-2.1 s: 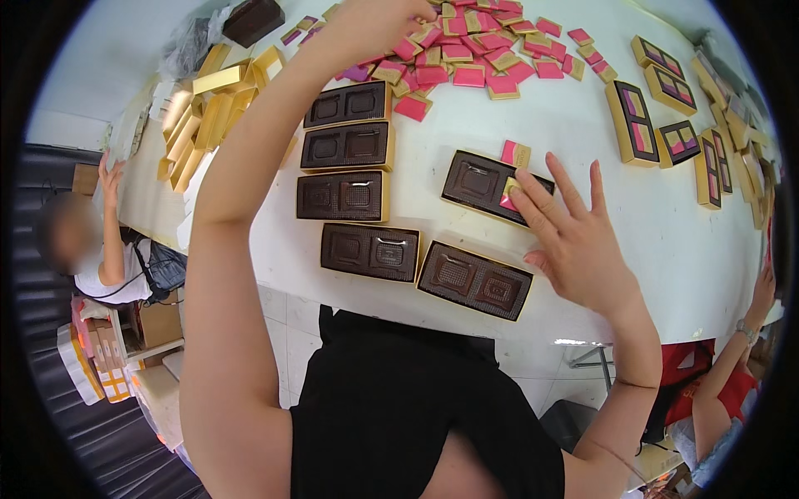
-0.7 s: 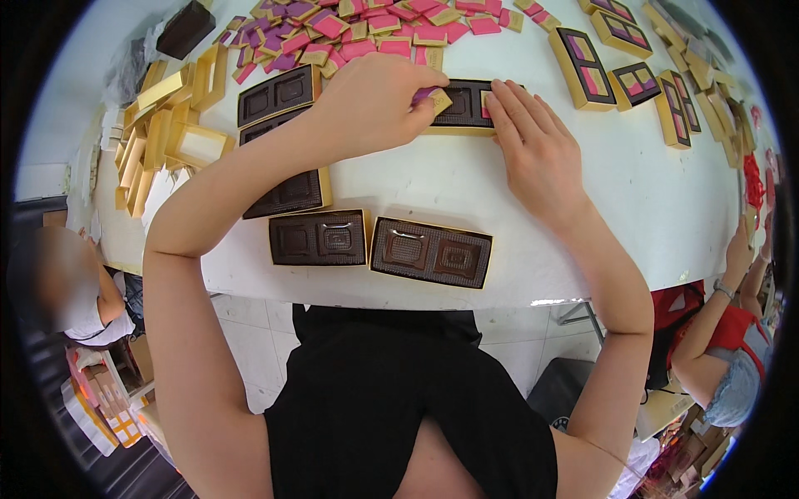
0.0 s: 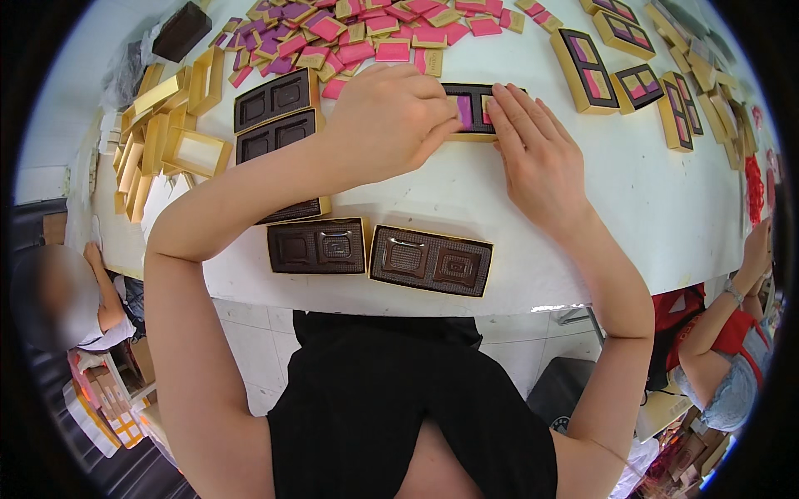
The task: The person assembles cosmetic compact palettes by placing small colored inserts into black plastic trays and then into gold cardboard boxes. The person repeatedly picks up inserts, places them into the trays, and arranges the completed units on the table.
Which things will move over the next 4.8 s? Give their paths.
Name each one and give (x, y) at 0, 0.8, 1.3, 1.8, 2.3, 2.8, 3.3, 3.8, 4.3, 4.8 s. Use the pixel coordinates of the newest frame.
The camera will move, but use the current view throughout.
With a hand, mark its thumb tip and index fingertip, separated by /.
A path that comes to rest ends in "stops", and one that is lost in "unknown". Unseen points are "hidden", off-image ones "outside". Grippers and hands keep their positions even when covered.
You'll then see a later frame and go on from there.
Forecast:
gold box with dark tray: (468, 111) (476, 110) (467, 96) (610, 77) (633, 84) stops
gold box with dark tray: (429, 259) (429, 259) (429, 259) (479, 151) (464, 122) (460, 123) (458, 115) (477, 119) (478, 119) (539, 98)
gold box with dark tray: (317, 246) (317, 246) (317, 246) (317, 246) (317, 246) (317, 246) (317, 246) (317, 246) (317, 246) (351, 262)
pink and gold insert: (492, 110) (493, 112) (487, 100) (567, 98) (631, 104) stops
purple and gold insert: (458, 111) (455, 111) (611, 73) stops
pink and gold insert: hidden hidden hidden hidden hidden (481, 125) (480, 121) (501, 118) (500, 119) hidden
purple and gold insert: hidden hidden hidden hidden hidden hidden outside (405, 59) (460, 115) hidden
left hand: (444, 139)/(450, 112) (417, 151)/(443, 121) (416, 303)/(499, 250) (474, 182)/(526, 144) (392, 20)/(411, 5) (433, 139)/(465, 75) outside (395, 42)/(423, 32) (449, 110)/(441, 103) (410, 274)/(369, 211)
right hand: (510, 140)/(497, 104) (509, 144)/(496, 109) (488, 144)/(473, 86) (616, 92)/(627, 71) (494, 149)/(484, 93) (492, 167)/(481, 127) (502, 156)/(482, 124) (531, 145)/(507, 125) (530, 146)/(501, 123) (533, 125)/(528, 89)

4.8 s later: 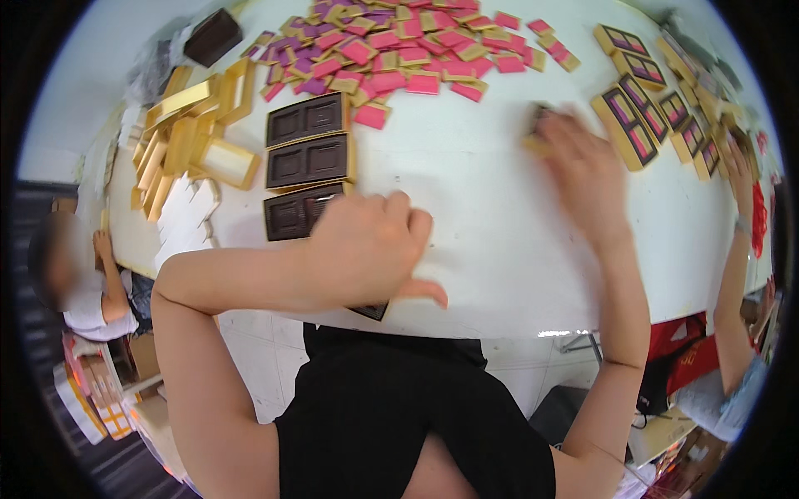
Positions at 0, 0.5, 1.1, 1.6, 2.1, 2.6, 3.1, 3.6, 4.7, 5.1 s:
gold box with dark tray: (556, 135) (618, 125) (617, 133) stops
gold box with dark tray: (375, 281) (466, 186) (466, 186) (478, 157) (483, 161) (480, 157) (486, 162) (494, 157) (589, 148) (589, 148)
gold box with dark tray: (300, 212) (300, 212) (300, 212) (300, 212) (300, 212) (300, 212) (300, 212) (300, 212) (417, 192) (421, 196)
purple and gold insert: hidden hidden (473, 51) (502, 148) (508, 156) (500, 154) hidden hidden (601, 166) (601, 166)
pink and gold insert: hidden hidden hidden hidden hidden (461, 65) (471, 157) (586, 128) stops
purple and gold insert: hidden hidden hidden hidden (413, 40) (476, 116) (476, 116) (476, 116) (458, 161) (459, 157)
left hand: (429, 296)/(394, 234) (483, 89)/(495, 78) (447, 57)/(465, 41) (335, 20)/(340, 9) (418, 55)/(424, 32) (461, 68)/(470, 57) (466, 155)/(470, 141) (442, 206)/(450, 134) (426, 226)/(422, 170) (429, 227)/(430, 174)
right hand: (549, 159)/(546, 126) (591, 139)/(595, 104) (518, 194)/(527, 138) (533, 155)/(503, 140) (515, 174)/(501, 153) (511, 188)/(494, 148) (525, 182)/(505, 149) (489, 217)/(481, 158) (475, 152)/(450, 139) (480, 153)/(450, 138)

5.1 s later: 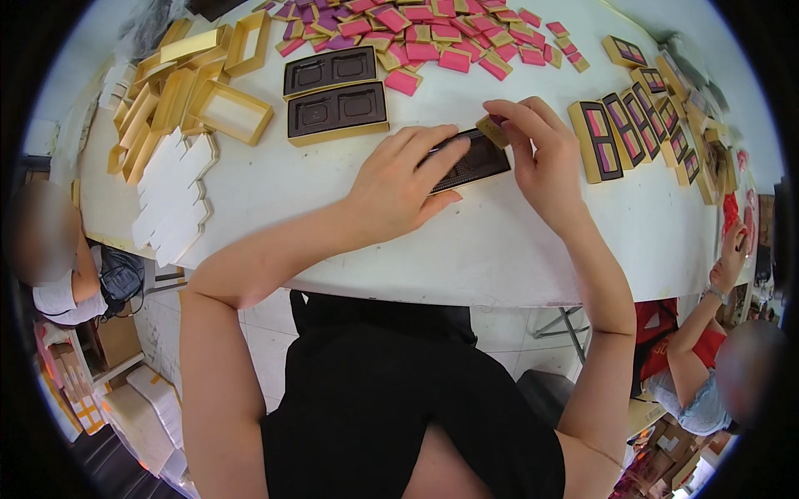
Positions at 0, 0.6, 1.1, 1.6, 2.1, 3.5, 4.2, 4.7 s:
gold box with dark tray: (462, 160) (457, 170) (506, 127) (504, 146) (502, 144) (513, 143) (502, 143) (501, 143)
purple and gold insert: (493, 130) (473, 164) (530, 128) (529, 147) (529, 145) stops
pink and gold insert: hidden hidden hidden hidden hidden hidden (448, 53) (467, 127)
left hand: (449, 196)/(462, 142) (455, 207)/(465, 130) (351, 6)/outside outside outside (487, 161)/(502, 142) (458, 59)/(485, 44) (462, 123)/(490, 110)
right hand: (509, 129)/(486, 111) (471, 208)/(471, 145) (532, 150)/(525, 109) (530, 171)/(523, 127) stops

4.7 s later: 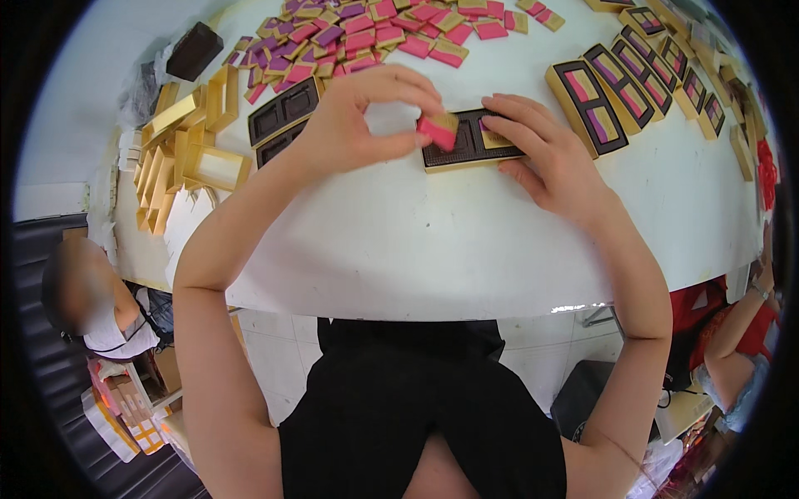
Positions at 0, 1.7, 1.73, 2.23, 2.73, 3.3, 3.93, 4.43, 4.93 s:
gold box with dark tray: (472, 138) (606, 75) stops
gold box with dark tray: (280, 146) (335, 205) (349, 230) (473, 199) (460, 198) stops
gold box with dark tray: (285, 110) (325, 155) (342, 173) (461, 141) (443, 142) (440, 133) (430, 135) stops
purple and gold insert: (496, 132) (622, 88) (624, 87) (624, 87) (624, 87) (624, 87) hidden hidden hidden
pink and gold insert: (438, 128) (595, 58) stops
purple and gold insert: hidden (381, 73) (381, 73) (381, 73) (381, 73) (381, 73) (395, 75) (389, 97) (415, 134)
pink and gold insert: (356, 105) (356, 105) (356, 105) (356, 105) (372, 89) (449, 130) stops
left hand: (413, 132)/(435, 110) (338, 240)/(338, 169) (351, 256)/(358, 186) (443, 176)/(434, 113) (362, 96)/(362, 79) (449, 127)/(440, 116) (389, 66)/(396, 46) (383, 108)/(392, 81) (439, 223)/(418, 144)
right hand: (511, 167)/(490, 122) (588, 127)/(608, 80) (582, 147)/(604, 93) outside (497, 239)/(486, 135) (473, 219)/(467, 127) (470, 185)/(466, 129) unknown

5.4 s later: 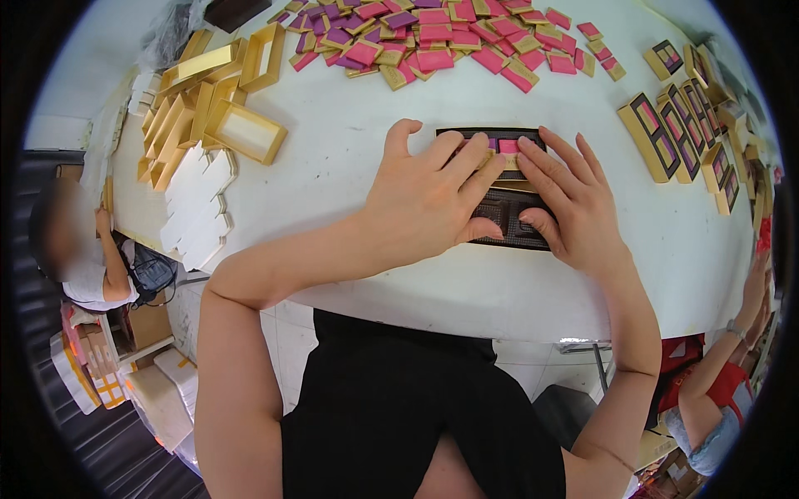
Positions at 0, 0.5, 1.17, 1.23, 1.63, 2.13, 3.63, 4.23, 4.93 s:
gold box with dark tray: (509, 218) (507, 218) (505, 216) (505, 216) (507, 215) (496, 204) (499, 188) (502, 188) (622, 151)
gold box with dark tray: (491, 155) (493, 156) (495, 157) (495, 157) (491, 154) (496, 145) (504, 130) (510, 135) (650, 147)
pink and gold insert: hidden hidden (470, 95) (496, 120) (527, 216) (519, 205) (522, 189) (526, 192) hidden
purple and gold insert: hidden hidden (364, 66) (364, 66) (364, 66) (356, 64) (481, 188) (477, 184) hidden
left hand: (489, 244)/(492, 158) (461, 191)/(472, 125) (455, 91)/(464, 88) (486, 123)/(490, 120) (480, 248)/(514, 167) (372, 78)/(370, 44) (480, 230)/(481, 167) (428, 226)/(430, 146) unknown
right hand: (519, 213)/(523, 159) (520, 215)/(524, 161) (542, 193)/(555, 136) (551, 194)/(567, 136) (549, 214)/(542, 198) (499, 246)/(518, 181) (512, 232)/(519, 167) (670, 178)/(666, 127) (596, 145)/(620, 108)

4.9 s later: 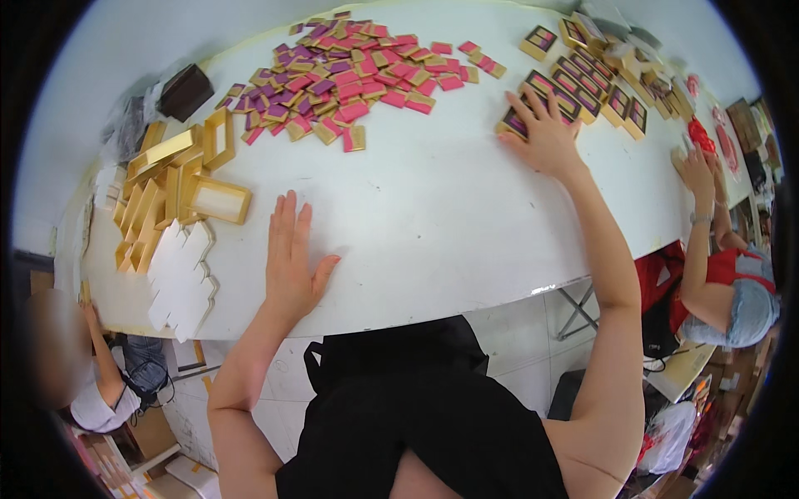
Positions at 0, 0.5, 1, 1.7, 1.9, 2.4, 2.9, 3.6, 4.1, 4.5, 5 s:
gold box with dark tray: (524, 130) (531, 117) (548, 137) (555, 162) stops
gold box with dark tray: (538, 111) (541, 95) (542, 130) stops
empty gold box: (217, 200) (217, 200) (224, 193) (283, 199) (332, 224) (430, 149) (447, 133) (462, 146) (459, 148) (448, 150) (448, 150)
pair of empty gold boxes: hidden hidden (178, 190) (187, 182) (185, 176) (294, 158) (344, 235) (373, 181) stops
empty gold box: (166, 150) (166, 150) (166, 150) (166, 150) (166, 150) (166, 150) (166, 150) (166, 150) (188, 139) (355, 234) (473, 191)
right hand: (500, 134)/(510, 97) (511, 127)/(518, 99) (538, 146)/(537, 104) (333, 257)/(299, 227) (368, 270)/(342, 253) (414, 183)/(414, 173) (466, 167)/(447, 153) (478, 171)/(464, 161) (499, 166)/(484, 154) (435, 271)/(432, 229) (524, 211)/(525, 204)

